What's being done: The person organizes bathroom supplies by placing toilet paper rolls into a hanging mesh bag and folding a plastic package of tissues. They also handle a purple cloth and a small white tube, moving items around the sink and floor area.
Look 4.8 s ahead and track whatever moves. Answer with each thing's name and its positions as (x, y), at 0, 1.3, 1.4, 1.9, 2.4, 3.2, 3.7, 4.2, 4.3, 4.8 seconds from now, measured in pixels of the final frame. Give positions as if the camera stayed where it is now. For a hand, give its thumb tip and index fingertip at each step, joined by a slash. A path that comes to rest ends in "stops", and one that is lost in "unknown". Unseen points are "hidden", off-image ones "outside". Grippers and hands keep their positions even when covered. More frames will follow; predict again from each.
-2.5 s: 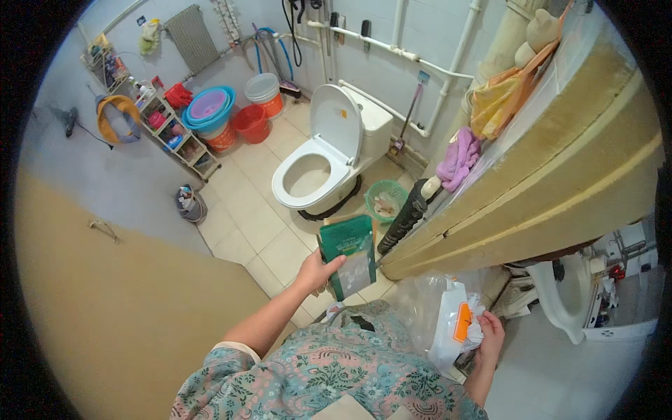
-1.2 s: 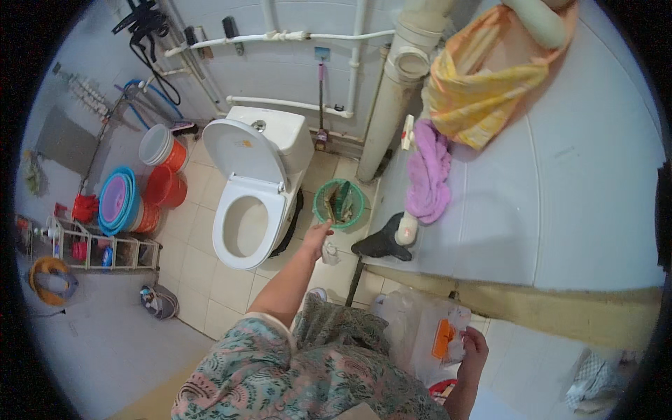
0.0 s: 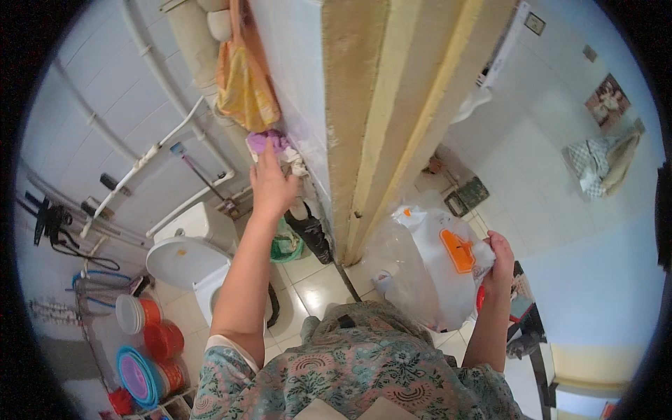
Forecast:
clear printed plastic packaging bag: (425, 265) (459, 240) (453, 239) (452, 245) (487, 235) (470, 252) (457, 263) (450, 263) (453, 256) (468, 253)
left hand: (289, 174)/(268, 141) (508, 232)/(511, 223) (465, 201)/(479, 210) (470, 233)/(463, 228) (478, 197)/(479, 200) (487, 236)/(487, 238) (478, 235)/(491, 200) (471, 227)/(460, 224) (468, 208)/(466, 219) (444, 194)/(460, 206)
right hand: (495, 237)/(489, 233) (492, 208)/(477, 206) (503, 206)/(488, 203) (481, 253)/(480, 245) (496, 254)/(503, 231) (472, 252)/(483, 227) (478, 240)/(470, 244) (467, 259)/(486, 223) (475, 263)/(492, 232) (476, 270)/(477, 252)

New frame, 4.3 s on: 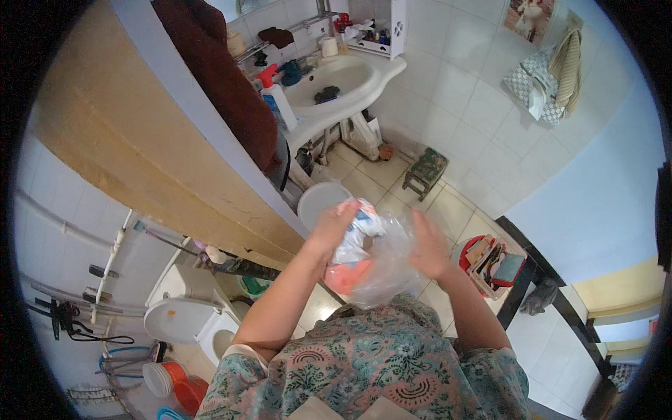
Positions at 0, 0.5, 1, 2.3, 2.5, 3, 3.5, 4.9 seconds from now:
clear printed plastic packaging bag: (368, 255) (373, 250) (377, 265) (373, 255) (372, 259) (369, 261) (355, 278) (345, 268)
left hand: (358, 203)/(368, 212) (325, 199)/(349, 203) (343, 228)/(363, 227) (346, 213)/(352, 207) (338, 218)/(349, 211) (324, 222)/(334, 221) (323, 235)/(337, 238) (350, 286)/(349, 268)
right hand: (404, 251)/(414, 212) (387, 266)/(381, 246) (396, 259)/(401, 231) (402, 299)/(395, 277) (403, 297)/(397, 277) (365, 301)/(365, 284) (380, 245)/(378, 234) (366, 242)/(359, 237)

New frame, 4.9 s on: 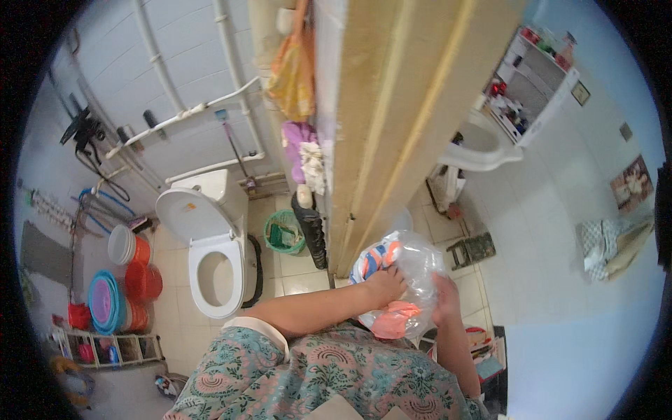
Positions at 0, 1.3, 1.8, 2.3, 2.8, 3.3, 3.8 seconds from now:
clear printed plastic packaging bag: (399, 283) (375, 277) (379, 279) (383, 283) (377, 283) stops
toilet paper roll: hidden (257, 49) (277, 44) (283, 42) (294, 56) (278, 52) (287, 53)
left hand: (389, 300)/(397, 286) (238, 62)/(230, 58) (277, 45)/(252, 40) (265, 20)/(264, 32) (282, 35)/(271, 46) (276, 51)/(270, 29) (294, 49)/(281, 28)
right hand: (435, 276)/(429, 268) (410, 281)/(412, 272) (414, 285)/(413, 280) (416, 290)/(417, 286) (411, 288)/(411, 285) stops

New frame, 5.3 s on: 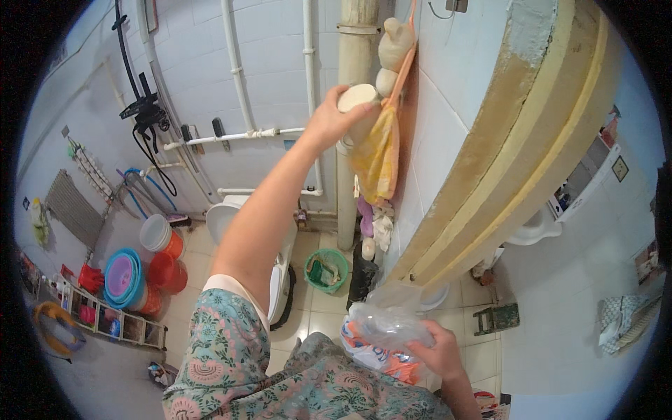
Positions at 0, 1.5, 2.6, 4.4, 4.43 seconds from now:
clear printed plastic packaging bag: (386, 334) (335, 217) (341, 228) (322, 259) (323, 261)
yellow teddy bear fabric holder: (381, 131) (398, 107) (388, 113) stops
left hand: (370, 109)/(344, 90) (338, 88)/(362, 101) (322, 144)/(334, 136) (323, 264)/(335, 263) (324, 269)/(337, 268)
right hand: (408, 346)/(415, 325) (370, 198)/(369, 172) (380, 216)/(391, 202) (361, 290)/(354, 285) (362, 292)/(355, 286)

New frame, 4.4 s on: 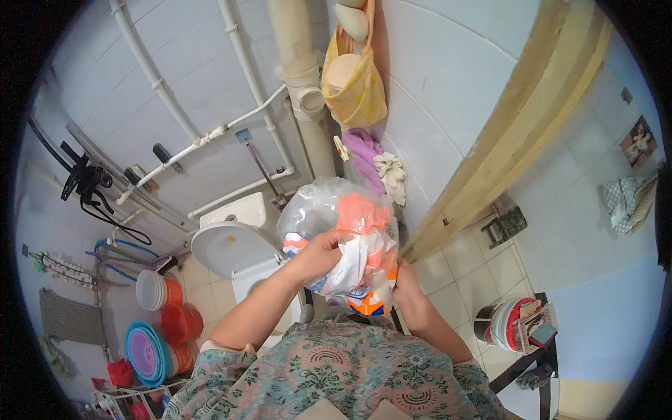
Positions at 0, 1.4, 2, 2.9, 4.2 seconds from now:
clear printed plastic packaging bag: (342, 241) (388, 283) (384, 265) (382, 255) (322, 129)
toilet paper roll: hidden (321, 231) (302, 117) (332, 36) (329, 39)
left hand: (356, 252)/(366, 245) (299, 245)/(275, 190) (303, 120)/(279, 104) (341, 57)/(341, 31) (335, 66)/(337, 47)
right hand: (392, 254)/(381, 251) (425, 271)/(422, 261) (435, 266)/(435, 253) (424, 272)/(430, 259) (354, 97)/(341, 71)

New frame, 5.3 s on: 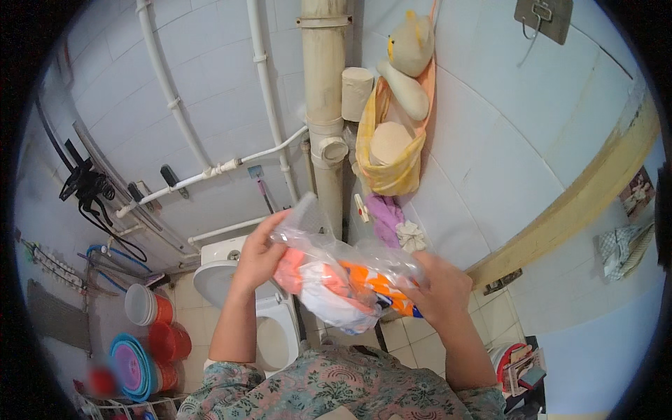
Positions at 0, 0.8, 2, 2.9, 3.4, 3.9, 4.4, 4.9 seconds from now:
clear printed plastic packaging bag: (341, 275) (414, 318) (392, 335) (423, 344) (406, 322) (484, 331) (502, 322) (522, 301)
left hand: (287, 241)/(289, 215) (303, 267)/(320, 265) (306, 306)/(303, 284) (396, 330)/(406, 316) (317, 286)/(320, 287) (434, 354)/(451, 323) (483, 305)/(489, 310) (511, 276)/(518, 275)
right hand: (405, 282)/(417, 257) (511, 341)/(516, 336) (477, 344)/(476, 335) (444, 369)/(442, 365) (487, 352)/(485, 349) (509, 334)/(508, 319) (519, 368)/(541, 365) (530, 396)/(527, 394)

